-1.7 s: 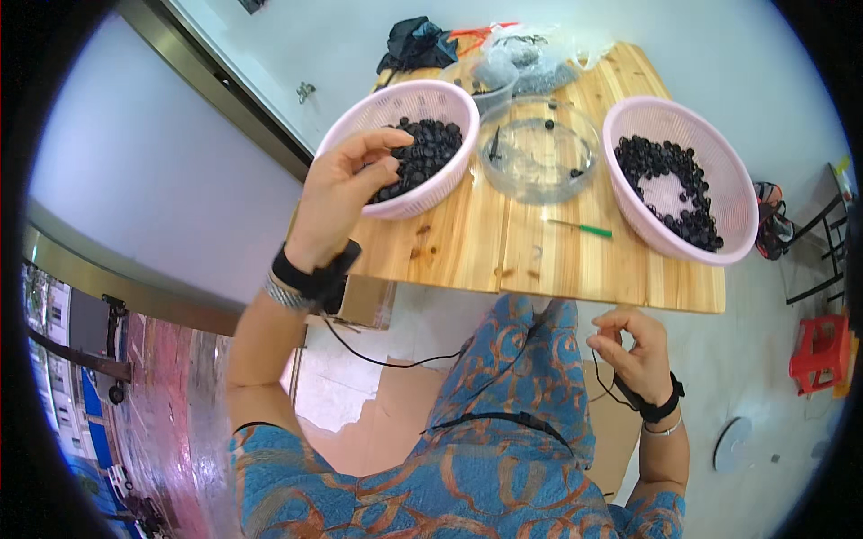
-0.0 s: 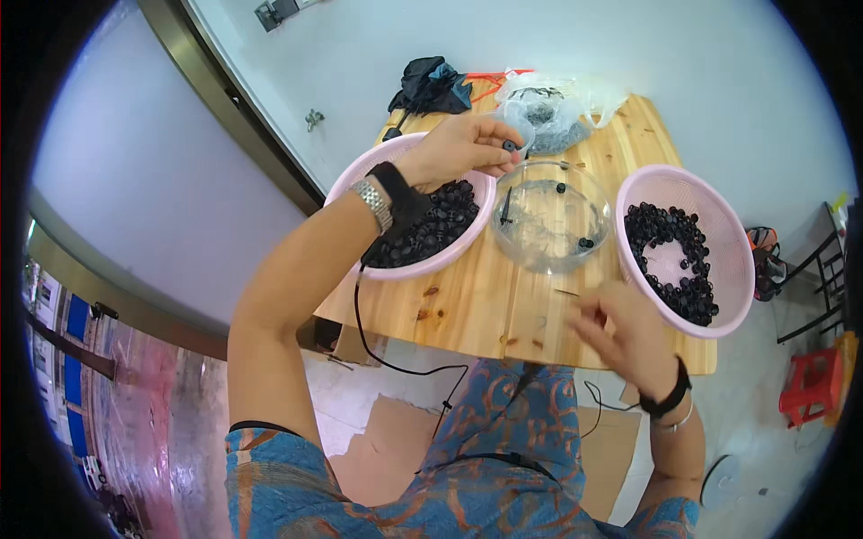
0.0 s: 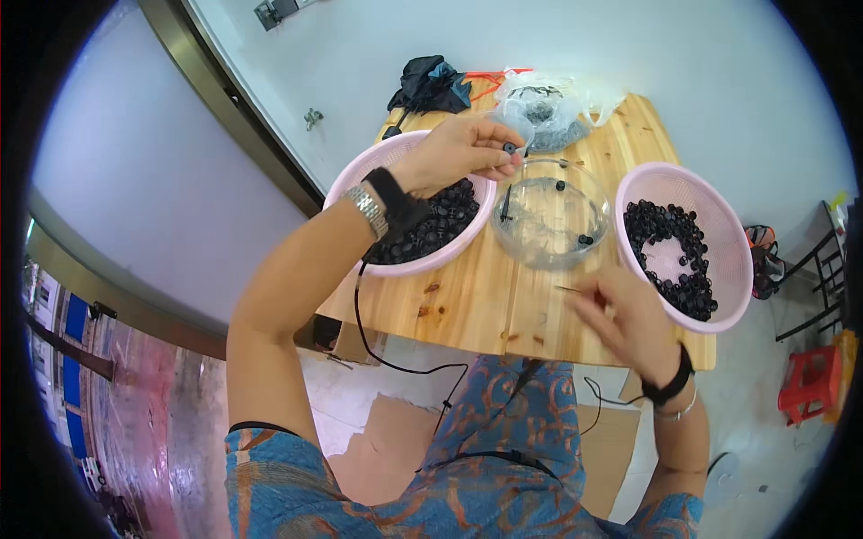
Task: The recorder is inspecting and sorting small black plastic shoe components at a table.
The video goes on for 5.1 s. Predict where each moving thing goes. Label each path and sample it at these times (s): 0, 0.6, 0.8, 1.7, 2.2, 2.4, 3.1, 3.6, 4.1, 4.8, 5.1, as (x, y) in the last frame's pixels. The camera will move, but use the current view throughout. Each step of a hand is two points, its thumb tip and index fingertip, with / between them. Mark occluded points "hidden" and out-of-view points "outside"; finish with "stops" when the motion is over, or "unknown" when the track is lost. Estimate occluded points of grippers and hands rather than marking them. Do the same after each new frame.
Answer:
small black plastic cap: (510, 148) (464, 387) (468, 401) (492, 358) (518, 350) (524, 359) (532, 377) (551, 388) (584, 393) (608, 366) (622, 366)
tiny metal spring clip: hidden hidden hidden (531, 213) (528, 341) (528, 353) (537, 374) (556, 384) (588, 391) (608, 363) (622, 363)
left hand: (509, 152)/(518, 148) (460, 398)/(474, 387) (462, 407)/(475, 396) (489, 369)/(497, 349) (514, 364)/(516, 340) (520, 371)/(521, 346) (530, 389)/(529, 362) (546, 400)/(548, 375) (576, 402)/(581, 379) (590, 370)/(606, 354) (610, 370)/(625, 354)
right hand: (576, 305)/(588, 296) (550, 227)/(552, 209) (557, 223)/(556, 210) (538, 206)/(536, 204) (541, 338)/(531, 330) (541, 349)/(532, 342) (551, 374)/(549, 365) (566, 391)/(565, 382) (597, 394)/(600, 388) (607, 383)/(624, 365) (622, 379)/(640, 366)

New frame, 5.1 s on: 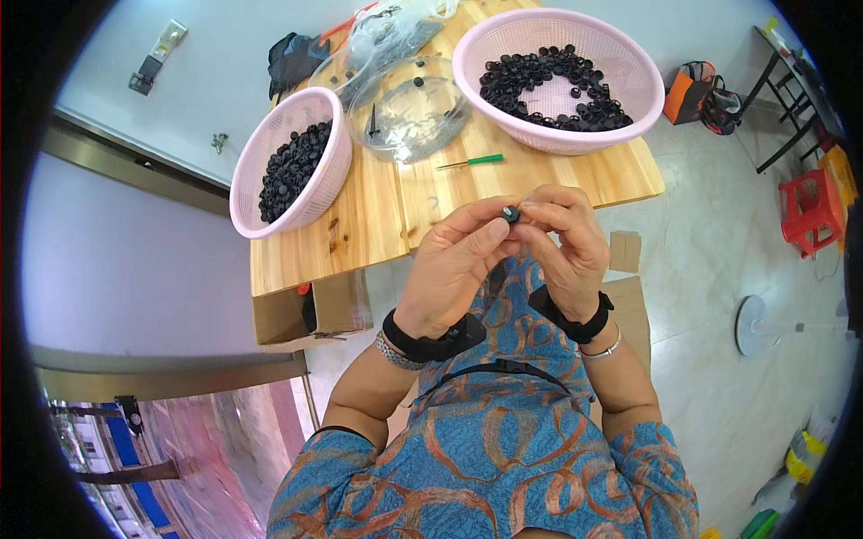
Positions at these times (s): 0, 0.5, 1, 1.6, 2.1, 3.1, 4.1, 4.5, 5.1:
small black plastic cap: (510, 214) (567, 195) (582, 204) (560, 201) (566, 199) (640, 220) (490, 194) (459, 212) (443, 219)
tiny metal spring clip: (508, 212) (566, 192) hidden hidden hidden hidden hidden hidden hidden
round black plastic housing: hidden hidden hidden hidden hidden hidden (458, 187) (436, 208) (433, 213)
left hand: (494, 223)/(510, 201) (546, 207)/(562, 186) (569, 216)/(569, 195) (540, 199)/(549, 188) (549, 191)/(551, 190) (521, 97)/(524, 86) (444, 194)/(450, 171) (426, 222)/(425, 188) (418, 224)/(421, 197)
right hand: (520, 229)/(529, 206) (565, 213)/(580, 189) (586, 217)/(587, 188) (563, 214)/(573, 183) (564, 214)/(569, 188) (648, 228)/(639, 213) (496, 208)/(492, 186) (460, 227)/(463, 201) (450, 233)/(456, 211)

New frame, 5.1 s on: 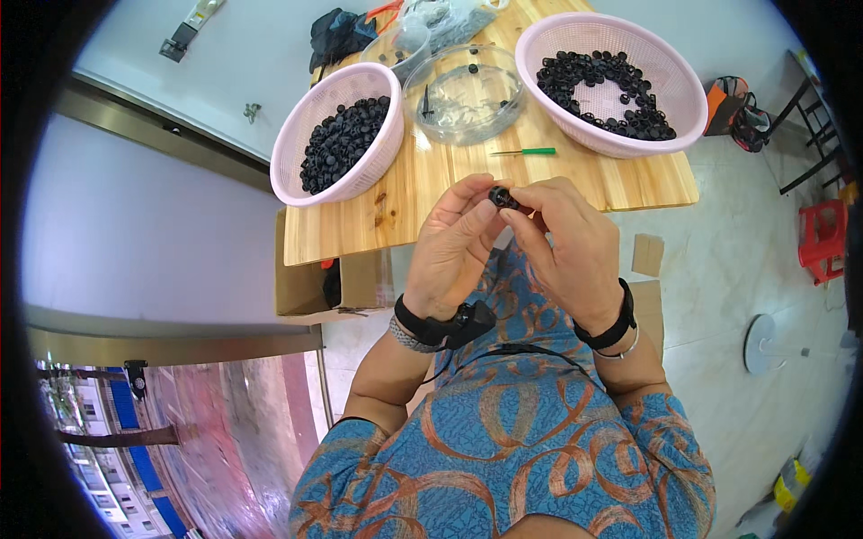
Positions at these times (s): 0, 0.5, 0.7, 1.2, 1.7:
small black plastic cap: (512, 203) (522, 208) (525, 208) (526, 219) (526, 226)
round black plastic housing: (499, 197) (511, 203) (515, 204) (516, 215) (519, 223)
left hand: (484, 205)/(488, 180) (496, 215)/(497, 193) (500, 214)/(504, 193) (500, 227)/(504, 204) (506, 238)/(507, 216)
right hand: (517, 217)/(526, 197) (527, 221)/(539, 204) (531, 222)/(540, 204) (529, 236)/(535, 216) (532, 241)/(541, 230)

